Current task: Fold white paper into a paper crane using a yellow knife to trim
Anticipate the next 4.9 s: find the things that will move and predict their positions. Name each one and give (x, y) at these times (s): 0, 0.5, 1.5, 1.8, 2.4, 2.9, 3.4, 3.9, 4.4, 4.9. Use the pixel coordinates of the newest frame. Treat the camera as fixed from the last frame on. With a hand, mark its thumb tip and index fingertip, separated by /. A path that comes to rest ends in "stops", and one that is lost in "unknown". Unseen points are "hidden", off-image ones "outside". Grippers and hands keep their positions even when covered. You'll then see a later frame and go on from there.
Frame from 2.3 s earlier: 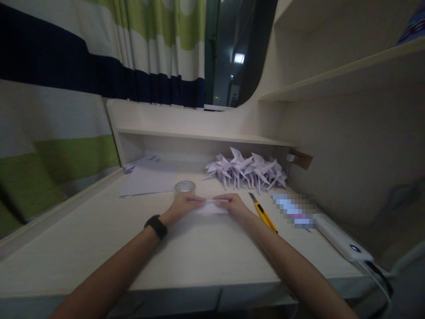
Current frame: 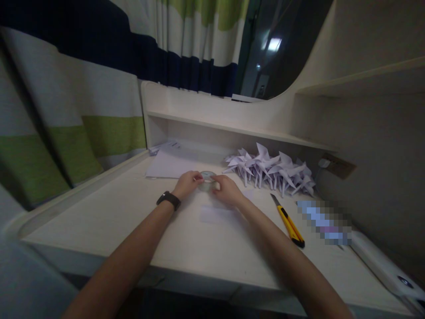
left hand: (202, 180)/(202, 180) (207, 183)/(207, 183) (208, 185)/(208, 188) (207, 185)/(208, 188) (207, 182)/(206, 186) (206, 183)/(206, 185) (205, 186)/(206, 187) (204, 182)/(205, 185) stops
right hand: (214, 191)/(210, 179) (204, 190)/(206, 187) (208, 187)/(210, 189) (207, 187)/(210, 189) (207, 189)/(205, 181) (208, 188)/(203, 180) (206, 188)/(203, 183) (213, 188)/(211, 179) (278, 207)/(287, 212) (280, 206)/(284, 202)

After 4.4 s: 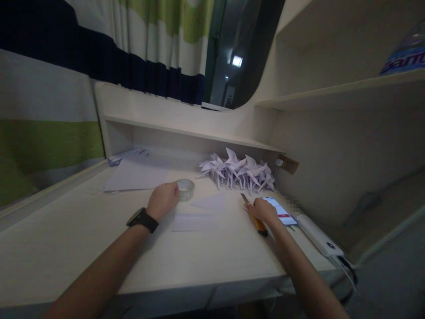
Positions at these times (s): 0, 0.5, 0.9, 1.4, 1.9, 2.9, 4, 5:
yellow utility knife: (256, 217) (257, 211) (215, 202) (209, 196) (207, 194) (195, 190) (211, 190) (247, 211)
left hand: (176, 190)/(176, 194) (173, 189)/(175, 193) (172, 189)/(173, 193) (173, 189)/(173, 194) (175, 189)/(175, 193) (175, 186)/(176, 190) (177, 181)/(174, 180) (205, 205)/(206, 202)
right hand: (247, 204)/(254, 208) (248, 203)/(251, 199) (208, 206)/(203, 195) (203, 199)/(197, 190) (202, 195)/(198, 187) (184, 190)/(186, 189) (202, 182)/(205, 180) (215, 200)/(215, 200)

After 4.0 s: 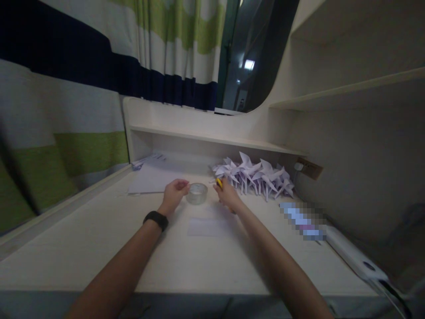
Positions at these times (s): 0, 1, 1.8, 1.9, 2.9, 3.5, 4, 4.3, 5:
white paper strip: (207, 228) (207, 228) (207, 228) (207, 228) (212, 216) (212, 215) (214, 213) stops
yellow utility knife: (225, 195) (266, 219) stops
left hand: (192, 186)/(189, 184) (219, 210)/(220, 207) (218, 209)/(221, 209) (216, 204)/(219, 203) (212, 208)/(213, 210) (212, 210)/(212, 209) (213, 206)/(213, 205) stops
right hand: (216, 186)/(219, 184) (229, 205)/(228, 205) (224, 207)/(221, 211) (225, 206)/(222, 209) (221, 207)/(222, 197) (220, 211)/(221, 197) (222, 207)/(225, 196) stops

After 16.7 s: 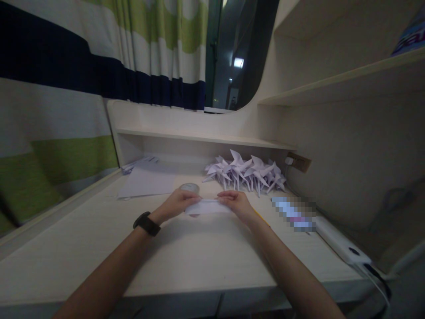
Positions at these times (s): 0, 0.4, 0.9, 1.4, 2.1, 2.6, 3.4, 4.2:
right hand: (219, 200)/(218, 195) (219, 201)/(218, 196) (218, 205)/(219, 197) (217, 206)/(218, 197) stops

